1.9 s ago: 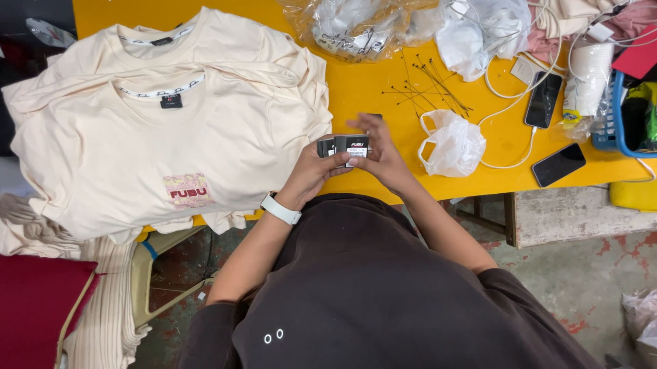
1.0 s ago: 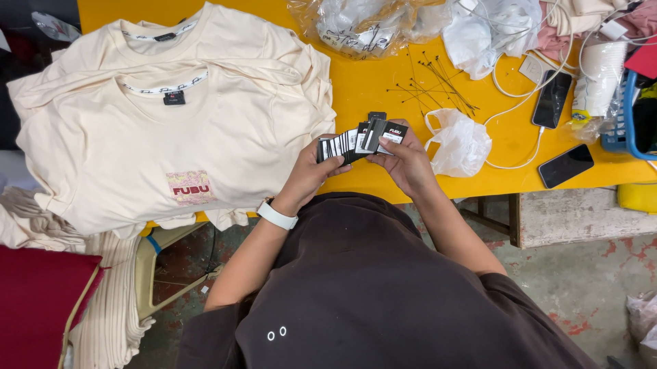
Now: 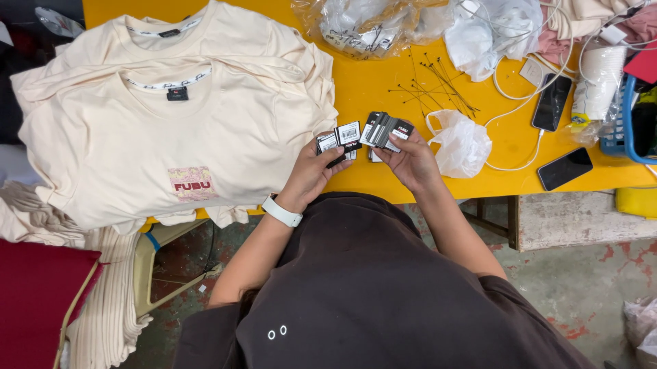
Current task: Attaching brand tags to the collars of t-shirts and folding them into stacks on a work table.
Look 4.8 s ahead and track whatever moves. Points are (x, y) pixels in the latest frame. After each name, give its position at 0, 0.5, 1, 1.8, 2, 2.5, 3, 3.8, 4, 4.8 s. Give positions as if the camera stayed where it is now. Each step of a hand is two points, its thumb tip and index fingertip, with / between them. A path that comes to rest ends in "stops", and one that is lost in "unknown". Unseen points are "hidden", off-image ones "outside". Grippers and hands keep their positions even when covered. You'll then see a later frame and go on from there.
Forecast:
stack of small black brand tags: (368, 137) (317, 146) (261, 141) (252, 142) (251, 146) (218, 152) (218, 149) (278, 187) (311, 180) (348, 152)
left hand: (343, 148)/(341, 134) (294, 158)/(293, 146) (200, 156)/(192, 143) (200, 144)/(193, 128) (196, 143)/(191, 136) (192, 199)/(198, 176) (203, 170)/(208, 136) (264, 195)/(275, 146) (301, 180)/(309, 138) (308, 139)/(313, 129)
right hand: (391, 137)/(394, 123) (327, 153)/(329, 139) (253, 150)/(258, 136) (229, 143)/(228, 141) (230, 149)/(227, 148) (193, 155)/(189, 150) (193, 170)/(193, 125) (250, 197)/(270, 204) (286, 194)/(311, 199) (349, 142)/(351, 135)

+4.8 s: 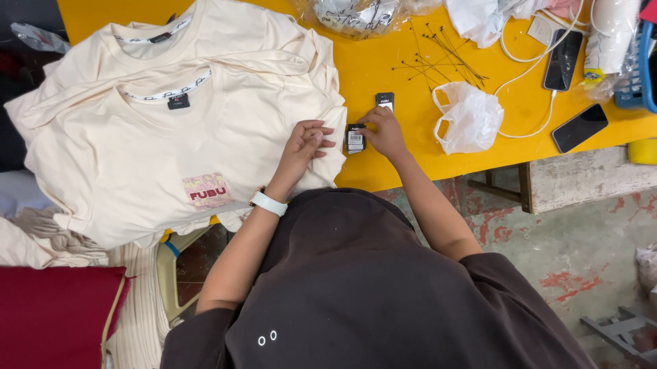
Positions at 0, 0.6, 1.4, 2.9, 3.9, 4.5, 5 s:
small black barcode tag: hidden (352, 130) (365, 132) (272, 180) (170, 156) (164, 161) (156, 162)
long black and white tag: (385, 107) (386, 118) (391, 111) hidden (192, 173) (187, 179) (180, 179)
black string tag fastener: hidden hidden hidden (314, 156) (202, 162) (197, 160) (187, 160)
left hand: (319, 134)/(322, 123) (352, 127)/(345, 122) (364, 129)/(357, 126) (261, 182)/(271, 179) (168, 152)/(161, 142) (163, 159)/(160, 149) (154, 160)/(149, 150)
right hand: (357, 130)/(358, 122) (384, 120)/(390, 93) (397, 90)/(398, 79) (349, 153)/(347, 149) (174, 152)/(171, 151) (176, 155)/(174, 156) (167, 157)/(166, 157)

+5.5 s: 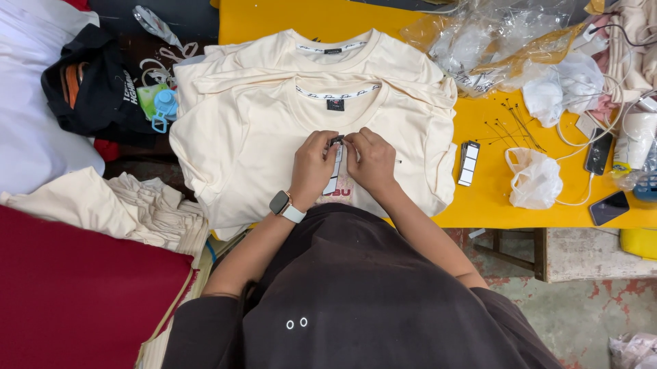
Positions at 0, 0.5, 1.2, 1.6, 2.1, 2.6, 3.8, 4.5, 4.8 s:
black string tag fastener: (368, 150) (366, 147) (366, 149) (365, 149) (364, 149) (362, 149) (353, 119) (344, 111) (340, 113)
left hand: (336, 145)/(336, 135) (337, 148)/(334, 136) (336, 144)/(337, 136) (335, 146)/(338, 137) (336, 146)/(338, 137) (335, 147)/(336, 138) (340, 141)/(339, 130) (335, 105)/(337, 107) (334, 105)/(337, 107)
right hand: (348, 142)/(346, 142) (345, 142)/(343, 143) (348, 145)/(347, 144) (347, 145)/(346, 145) (346, 144)/(344, 143) (345, 146)/(343, 144) (359, 88)/(362, 87) (350, 110)/(354, 91) (352, 120)/(352, 95)

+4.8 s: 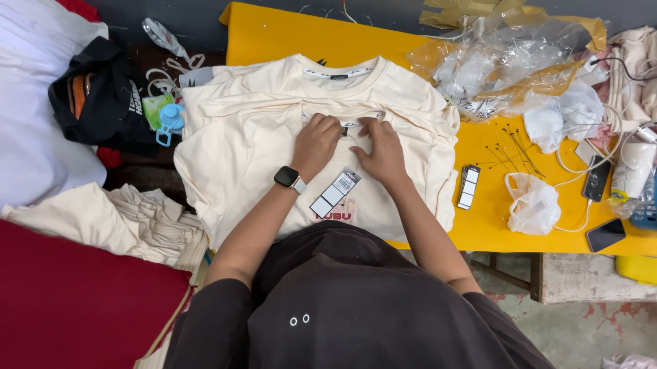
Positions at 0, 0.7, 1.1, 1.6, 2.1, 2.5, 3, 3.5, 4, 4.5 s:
cream FUBU t-shirt: (320, 178) (320, 178) (320, 178) (320, 178) (320, 178) (320, 178) (320, 178) (331, 177) (346, 214) outside
small black barcode tag: (347, 180) (356, 168) (356, 166) (356, 164) (346, 156) (346, 156) (346, 156) (346, 156) (346, 156) hidden
long black and white tag: (333, 196) (351, 172) (345, 180) (338, 191) (338, 178) (338, 178) (338, 178) (338, 178) (338, 178) hidden
black string tag fastener: (344, 138) (346, 144) (341, 136) (335, 127) (330, 136) (330, 141) (331, 138) (331, 138) hidden hidden
left hand: (338, 131)/(341, 133) (354, 187)/(363, 189) (372, 181)/(375, 182) (364, 152)/(365, 150) (323, 136)/(325, 135) (325, 139)/(327, 140) (261, 143)/(250, 118) (242, 255)/(231, 254) (204, 319)/(198, 312) outside
right hand: (355, 145)/(357, 122) (334, 139)/(339, 123) (331, 125)/(332, 125) (334, 122)/(331, 116) (336, 130)/(337, 132) (332, 133)/(333, 136) (412, 170)/(417, 148) (442, 244)/(448, 246) (496, 235)/(520, 225) (345, 237)/(339, 240)

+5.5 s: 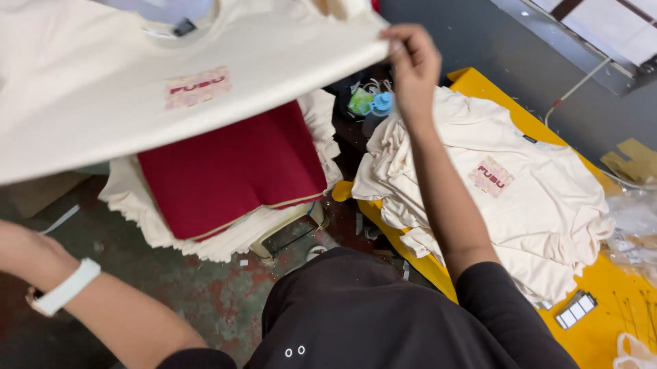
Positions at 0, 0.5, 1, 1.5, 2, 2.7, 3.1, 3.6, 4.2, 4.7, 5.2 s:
cream FUBU t-shirt: (164, 82) (238, 138) stops
cream FUBU t-shirt: (491, 184) (491, 184) (495, 180) (495, 182) (494, 194) (468, 190) stops
small black barcode tag: hidden hidden hidden hidden hidden (613, 307) (590, 306) (613, 312) (606, 310) (641, 342) (610, 268)
long black and white tag: (576, 310) (576, 310) (576, 310) (576, 310) (576, 310) (579, 318) (569, 317) (557, 320) (554, 319) (568, 341) (550, 280)
left hand: (10, 208)/(11, 214) (222, 141)/(213, 132) (412, 182)/(408, 171) (406, 123)/(407, 117) (525, 240)/(528, 237) (610, 303)/(607, 296) (591, 301)/(587, 297) (614, 306)/(617, 295) (609, 305)/(608, 297) (646, 336)/(649, 330) (607, 263)/(616, 253)
right hand: (394, 44)/(385, 40) (352, 172)/(341, 149) (414, 200)/(434, 170) (561, 295)/(566, 286) (568, 305)/(579, 301) (621, 312)/(633, 306) (613, 314)/(624, 311) (653, 336)/(653, 331) outside outside outside

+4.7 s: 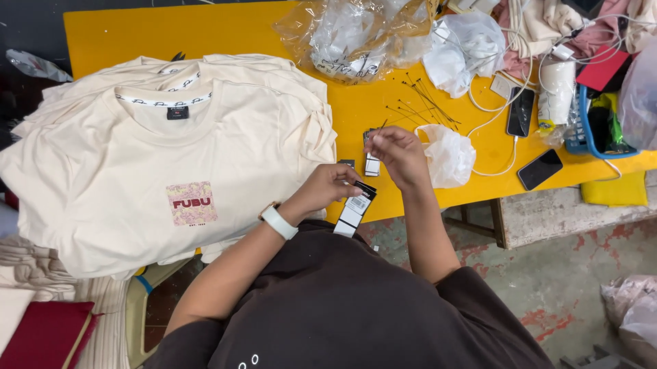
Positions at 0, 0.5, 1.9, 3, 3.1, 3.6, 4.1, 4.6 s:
small black barcode tag: (361, 197) (272, 182) hidden (169, 158) (177, 155) (184, 149) (164, 146) (142, 142)
long black and white tag: (352, 213) (285, 197) hidden (175, 185) (185, 185) (195, 175) (181, 171) (163, 160)
black string tag fastener: (378, 133) (293, 163) (183, 146) (190, 127) (186, 126) (194, 128) (153, 117) (134, 126)
left hand: (360, 190)/(361, 179) (274, 176)/(272, 161) (178, 181)/(177, 175) (170, 165)/(180, 166) (183, 177)/(190, 178) (196, 167)/(206, 170) (182, 158)/(189, 159) (139, 131)/(140, 129)
right hand: (375, 139)/(373, 134) (300, 162)/(301, 155) (189, 128)/(190, 126) (188, 124)/(177, 101) (186, 122)/(174, 104) (195, 118)/(191, 117) (155, 124)/(152, 114) (131, 118)/(121, 119)

